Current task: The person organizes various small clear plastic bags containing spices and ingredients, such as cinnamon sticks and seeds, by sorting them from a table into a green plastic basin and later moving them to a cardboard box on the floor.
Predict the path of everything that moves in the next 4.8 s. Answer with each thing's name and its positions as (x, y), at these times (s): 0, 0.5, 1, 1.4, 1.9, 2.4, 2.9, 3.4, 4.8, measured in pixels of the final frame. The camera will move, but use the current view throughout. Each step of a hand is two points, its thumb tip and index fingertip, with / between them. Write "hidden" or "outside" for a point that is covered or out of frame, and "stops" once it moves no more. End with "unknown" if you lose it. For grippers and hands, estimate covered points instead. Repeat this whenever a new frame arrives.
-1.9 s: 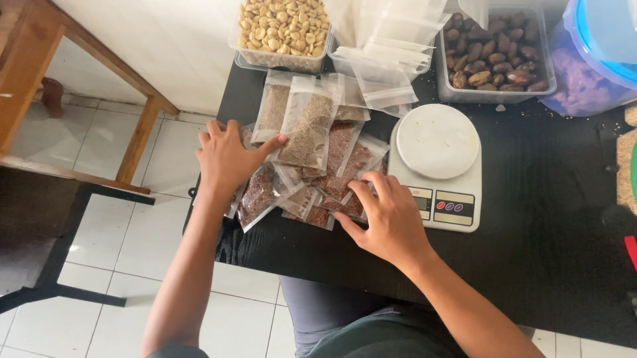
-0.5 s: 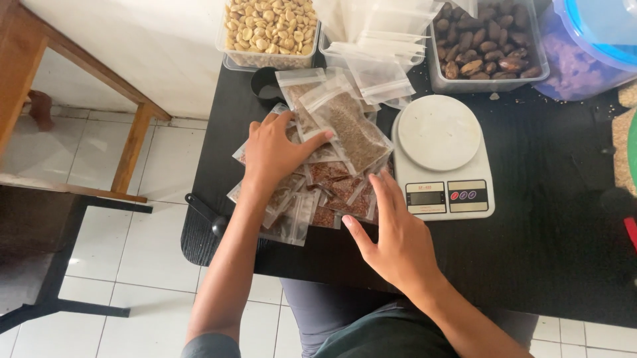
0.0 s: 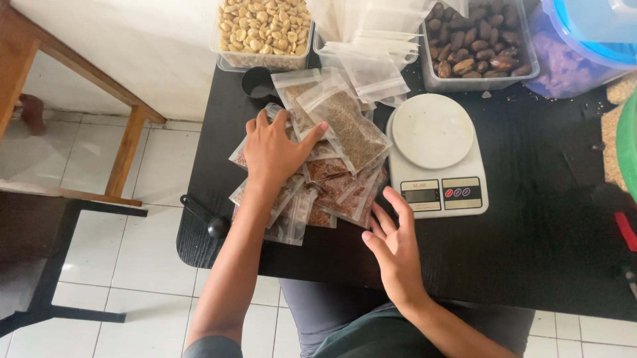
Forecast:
bunch of spice bags: (317, 159) (318, 158) (319, 155) (320, 155) (324, 165) (336, 179) (333, 179) (330, 182) (402, 156)
left hand: (324, 126)/(288, 116) (326, 128)/(290, 120) (322, 129)/(287, 116) (316, 137)/(287, 117) (317, 165)/(308, 132) (327, 186)/(331, 151) (324, 170)/(292, 115) (332, 165)/(306, 124) (406, 149)/(384, 67)
right hand: (367, 232)/(385, 190) (384, 220)/(369, 196) (370, 168)/(354, 172) (360, 159)/(361, 159) (336, 143)/(362, 155) (359, 190)/(356, 169) (353, 184)/(352, 174) (350, 185)/(360, 170) (408, 155)/(418, 125)

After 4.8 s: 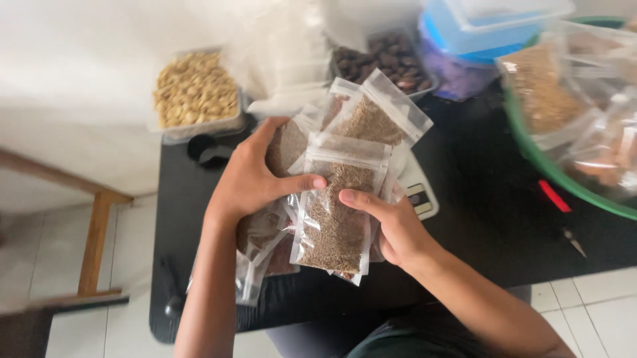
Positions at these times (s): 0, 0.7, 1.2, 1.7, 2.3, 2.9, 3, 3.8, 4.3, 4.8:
bunch of spice bags: (323, 194) (478, 184) (335, 209) (289, 205) (290, 215) (294, 221) (295, 222) (316, 212) stops
bag of red-brown seeds: hidden hidden hidden hidden (333, 155) (338, 160) (344, 153) outside outside outside
left hand: (326, 187)/(295, 121) (489, 171)/(435, 125) (321, 200)/(280, 157) (284, 171)/(259, 153) (297, 182)/(290, 157) (329, 219)/(308, 176) (328, 220)/(308, 174) (352, 221)/(343, 171) (345, 289)/(324, 226) (332, 271)/(325, 222)
right hand: (328, 193)/(337, 161) (480, 180)/(465, 169) (334, 194)/(329, 186) (285, 192)/(322, 160) (333, 160)/(344, 157) (335, 170)/(346, 162) (348, 164)/(354, 159) outside outside unknown

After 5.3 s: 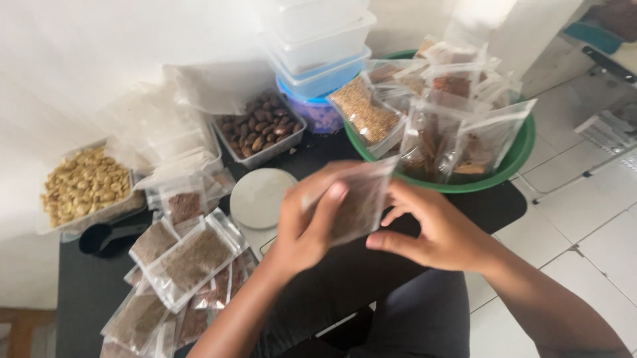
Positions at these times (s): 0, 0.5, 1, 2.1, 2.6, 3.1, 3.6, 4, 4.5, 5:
green plastic basin: (438, 123) (438, 123) (438, 123) (439, 127) (444, 123) (613, 162) outside (583, 273) (483, 270) (476, 263)
bag of dark brown spice: (350, 204) outside (409, 33) (397, 119) (397, 119) (397, 119) (397, 119) hidden hidden hidden
bag of grey-brown spice: (358, 199) (503, 42) (499, 86) (499, 86) (499, 86) hidden hidden hidden hidden hidden
left hand: (341, 187)/(363, 168) outside outside/(414, 6) (355, 95)/(330, 98) (353, 101)/(348, 106) (507, 95)/(477, 120) outside/(594, 186) (547, 229)/(520, 226) (462, 252)/(440, 243) (459, 261)/(440, 253)
right hand: (369, 239)/(365, 198) (507, 43)/(526, 43) (506, 58)/(512, 42) (517, 159)/(503, 169) (519, 152)/(532, 134) outside outside (608, 333)/outside (505, 309)/(520, 311) (496, 302)/(501, 305)

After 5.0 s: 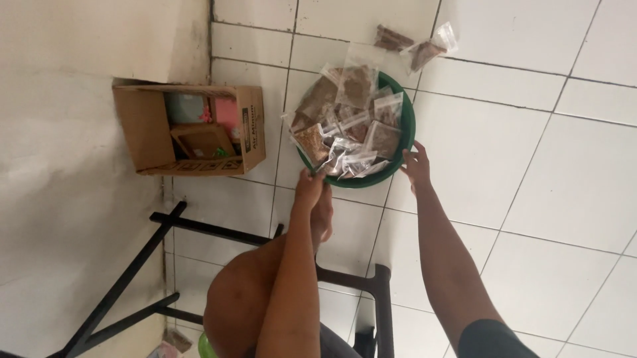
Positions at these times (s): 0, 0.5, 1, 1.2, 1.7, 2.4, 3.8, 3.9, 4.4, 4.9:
green plastic basin: (353, 126) (347, 118) (354, 91) stops
left hand: (326, 170)/(307, 167) (340, 185)/(327, 173) (323, 172)/(313, 163) (306, 222)/(296, 199) outside outside outside outside outside outside
right hand: (404, 151)/(413, 143) (374, 163)/(376, 160) (367, 139)/(372, 133) (329, 209)/(327, 194) outside outside outside outside outside outside

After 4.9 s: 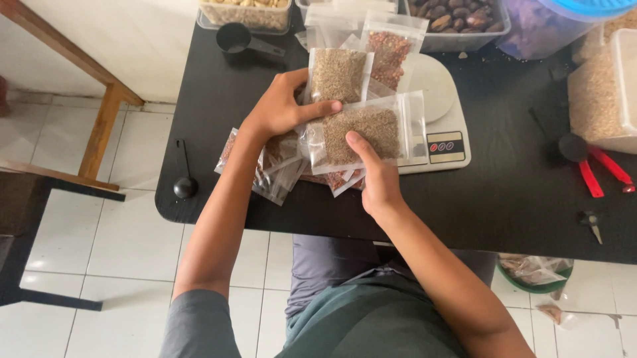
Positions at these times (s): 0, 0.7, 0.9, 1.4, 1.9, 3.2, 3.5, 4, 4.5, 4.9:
bunch of spice bags: (346, 117) (438, 100) (448, 102) outside outside (556, 252) (550, 249) (539, 261) stops
left hand: (339, 105)/(324, 100) (451, 73)/(419, 74) (458, 79)/(434, 85) outside outside (556, 253)/(541, 235) (544, 245)/(545, 234) (551, 248)/(546, 232) (530, 271)/(527, 259) (557, 306)/(561, 303)
right hand: (348, 136)/(349, 130) (448, 109)/(436, 109) (456, 113)/(443, 116) outside outside (566, 260)/(566, 268) (553, 257)/(566, 284) (554, 265)/(575, 288) (553, 267)/(555, 264) outside

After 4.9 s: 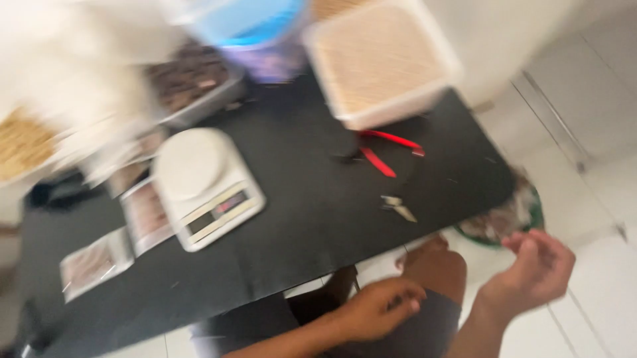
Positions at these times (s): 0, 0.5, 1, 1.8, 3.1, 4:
bag of reddish spice flakes: (97, 264) (97, 264) (107, 259) (38, 297) (75, 302) (93, 217)
bag of reddish spice flakes: (147, 214) (147, 214) (149, 219) (156, 265) (159, 251) (118, 204)
bag of tan seeds: (127, 177) (127, 177) (127, 177) (127, 177) (127, 177) (114, 166)
left hand: (414, 301)/(421, 294) (65, 312)/(53, 279) (115, 281)/(100, 235) outside/(39, 256) (33, 309)/(74, 252) (45, 206)/(85, 178)
right hand: (526, 237)/(531, 231) (115, 314)/(110, 289) (115, 284)/(106, 260) (125, 301)/(119, 282) (138, 261)/(146, 249) (109, 195)/(90, 166)

